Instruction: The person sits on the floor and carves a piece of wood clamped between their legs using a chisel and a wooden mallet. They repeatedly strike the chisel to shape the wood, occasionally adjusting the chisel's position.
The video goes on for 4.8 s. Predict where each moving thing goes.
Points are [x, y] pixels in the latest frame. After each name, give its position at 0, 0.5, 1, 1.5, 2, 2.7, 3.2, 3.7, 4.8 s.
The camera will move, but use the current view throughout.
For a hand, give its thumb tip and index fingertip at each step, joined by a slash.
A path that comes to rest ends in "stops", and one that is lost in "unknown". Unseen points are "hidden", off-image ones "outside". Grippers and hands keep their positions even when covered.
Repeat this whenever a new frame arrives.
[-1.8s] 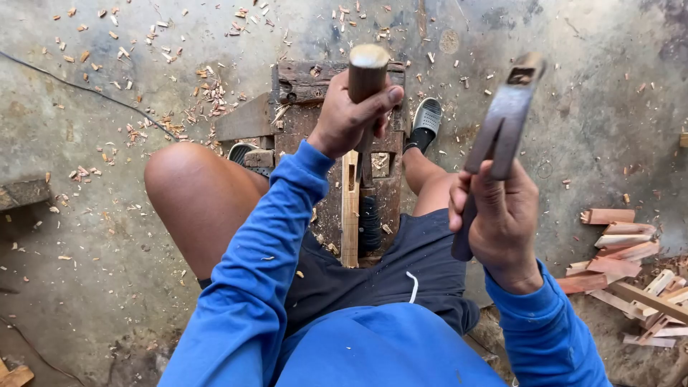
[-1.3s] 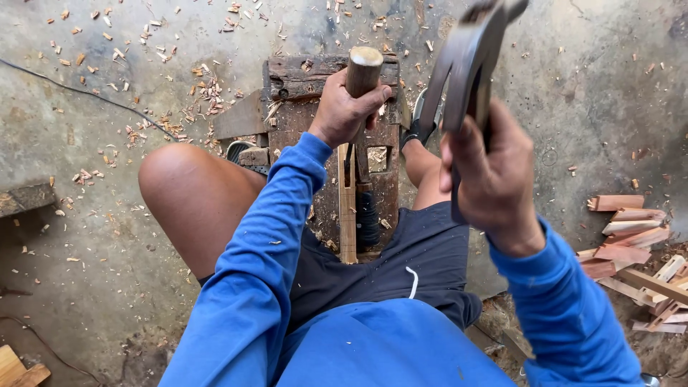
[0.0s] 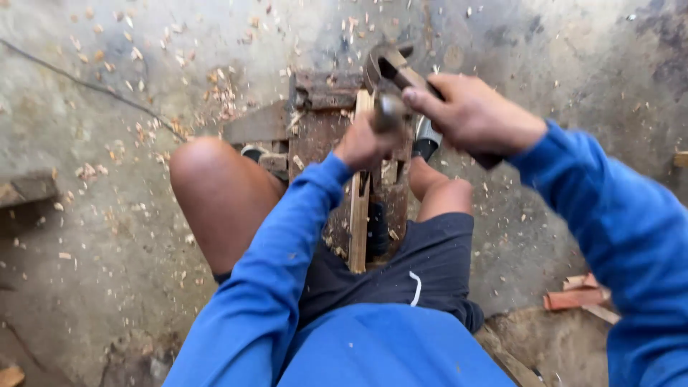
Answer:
wooden-handled chisel: [383, 125] [362, 130] [372, 159] [375, 156] [389, 151] [315, 173] [316, 129] [344, 129] [341, 194]
claw hammer: [421, 95] [466, 217] [483, 224] [479, 241] [450, 255] [440, 250] [439, 253] [436, 252] [428, 238]
left hand: [399, 121]/[390, 127] [392, 135]/[383, 135] [399, 162]/[386, 160] [408, 155]/[398, 143] [408, 160]/[402, 151] [349, 142]/[323, 140] [323, 104]/[298, 100] [348, 139]/[316, 113] [374, 191]/[364, 184]
right hand: [408, 89]/[431, 110] [470, 210]/[452, 217] [479, 237]/[458, 234] [470, 262]/[462, 234] [449, 264]/[437, 272] [439, 258]/[424, 257] [437, 257]/[424, 258] [436, 255]/[421, 257] [428, 236]/[415, 242]

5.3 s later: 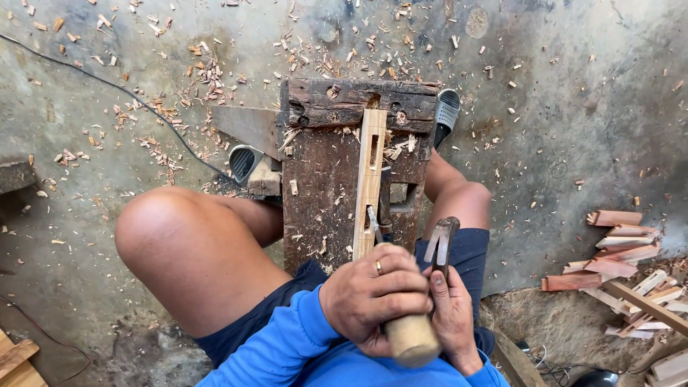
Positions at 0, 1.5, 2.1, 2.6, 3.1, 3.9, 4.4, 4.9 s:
wooden-handled chisel: [397, 297] [405, 287] [385, 232] [386, 264] [359, 158] [373, 248] [389, 135] [308, 151]
claw hammer: [440, 267] [521, 358] [465, 301] [489, 346] [489, 351] [482, 340] [477, 329] [478, 306]
left hand: [412, 334]/[427, 303] [428, 314]/[429, 286] [420, 247]/[413, 221] [417, 272]/[409, 253] [393, 148]/[387, 141] [416, 252]/[402, 240] [428, 119]/[412, 115] [303, 101]/[315, 105]
right hand: [438, 273]/[424, 275] [483, 376]/[502, 351] [451, 328]/[474, 304] [477, 374]/[466, 342] [485, 368]/[476, 340] [479, 355]/[463, 335] [478, 343]/[459, 321] [481, 314]/[460, 300]

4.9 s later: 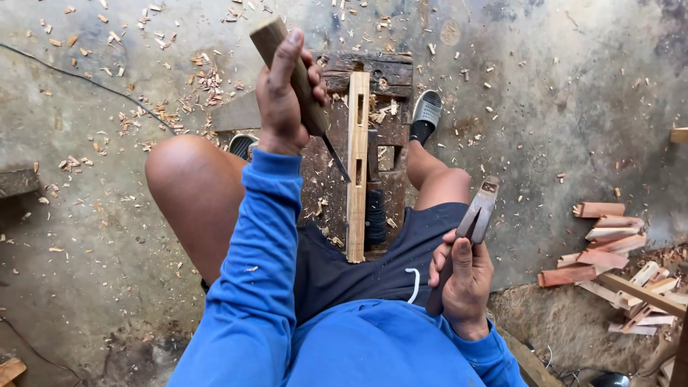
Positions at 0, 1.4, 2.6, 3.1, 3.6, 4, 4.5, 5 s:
wooden-handled chisel: [301, 95] [328, 121] [313, 119] [307, 112] [309, 121] [335, 161] [353, 193] [348, 183]
claw hammer: [464, 239] [429, 212] [424, 219] [423, 216] [422, 213] [426, 212] [430, 214] [430, 216]
left hand: [295, 40]/[305, 56] [348, 113]/[315, 100] [307, 112]/[288, 64] [321, 93]/[308, 78] [322, 95]/[313, 92] [346, 149]/[340, 126] [385, 207]/[368, 176] [375, 187]/[366, 165]
right hand: [467, 243]/[448, 239] [424, 208]/[418, 215] [424, 207]/[414, 214] [424, 201]/[414, 209] [424, 199]/[415, 207] [427, 199]/[417, 206] stops

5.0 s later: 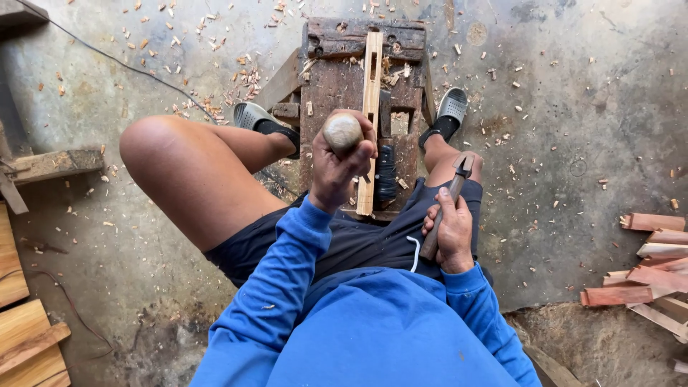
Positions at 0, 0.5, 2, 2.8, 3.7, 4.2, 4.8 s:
wooden-handled chisel: [346, 142] [430, 231] [436, 219] [434, 222] [411, 217] [415, 123] [417, 134]
claw hammer: [447, 204] [451, 196] [451, 196] [447, 197] [449, 171] [405, 68] [429, 66]
left hand: [369, 145]/[366, 128] [419, 128]/[374, 95] [376, 134]/[381, 134] [377, 139]/[402, 99] [396, 111]/[359, 75] [391, 111]/[356, 81] [405, 109]/[358, 71]
right hand: [446, 190]/[439, 197] [437, 200]/[421, 202] [441, 193]/[428, 196] [437, 196]/[428, 198] [426, 185]/[433, 176] [393, 84]/[387, 71] [407, 86]/[409, 78]

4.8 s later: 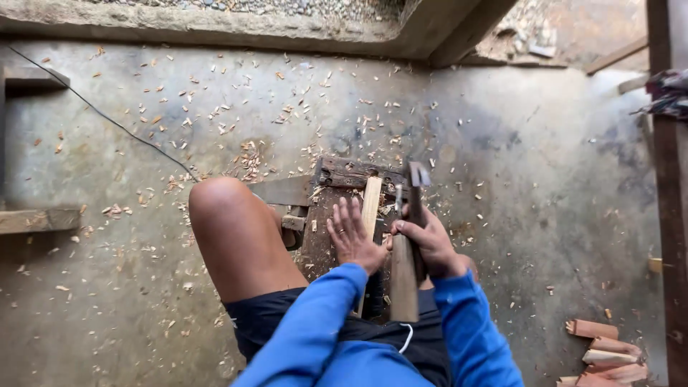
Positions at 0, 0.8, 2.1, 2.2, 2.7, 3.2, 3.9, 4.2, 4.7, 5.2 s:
wooden-handled chisel: [403, 263] [352, 167] [387, 243] [387, 245] [387, 246] [385, 244] [382, 195] [374, 160] stops
claw hammer: [417, 210] [422, 290] [422, 283] [422, 284] [421, 282] [418, 278] [442, 225] [495, 165] [485, 183] [419, 178]
left hand: [393, 230]/[357, 193] [372, 170]/[358, 152] [403, 253]/[411, 239] [402, 257]/[411, 241] [406, 255]/[409, 244] [401, 257]/[407, 242] [407, 192]/[400, 183] [401, 163]/[393, 160] [403, 159]/[395, 156] [397, 166]/[380, 167]
right hand: [398, 223]/[400, 213] [411, 282]/[410, 285] [410, 288]/[410, 286] [410, 289]/[409, 284] [406, 288]/[405, 281] [404, 284]/[403, 277] [427, 231]/[436, 215] [448, 188]/[466, 169] [442, 197]/[459, 181] [410, 200]/[430, 189]

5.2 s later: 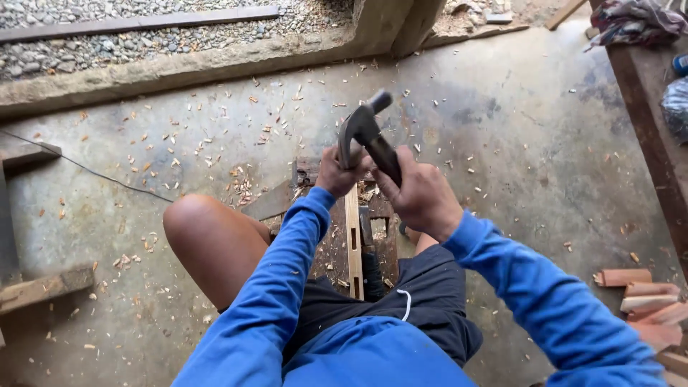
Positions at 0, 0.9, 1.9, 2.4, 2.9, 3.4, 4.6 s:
wooden-handled chisel: [347, 158] [324, 157] [337, 155] [343, 160] [269, 140] [331, 150] [352, 162]
claw hammer: [380, 153] [423, 264] [441, 175] [434, 173] [437, 270] [417, 269] [411, 271]
left hand: [368, 161]/[353, 167] [348, 158]/[337, 151] [362, 154]/[356, 153] [368, 156]/[359, 155] [320, 145]/[295, 127] [353, 147]/[343, 137] [376, 168]/[364, 166]
right hand: [377, 174]/[393, 160] [416, 268]/[414, 277] [413, 207]/[413, 197] [419, 196]/[420, 197] [433, 266]/[426, 272] [412, 272]/[405, 277] [406, 274]/[402, 281]

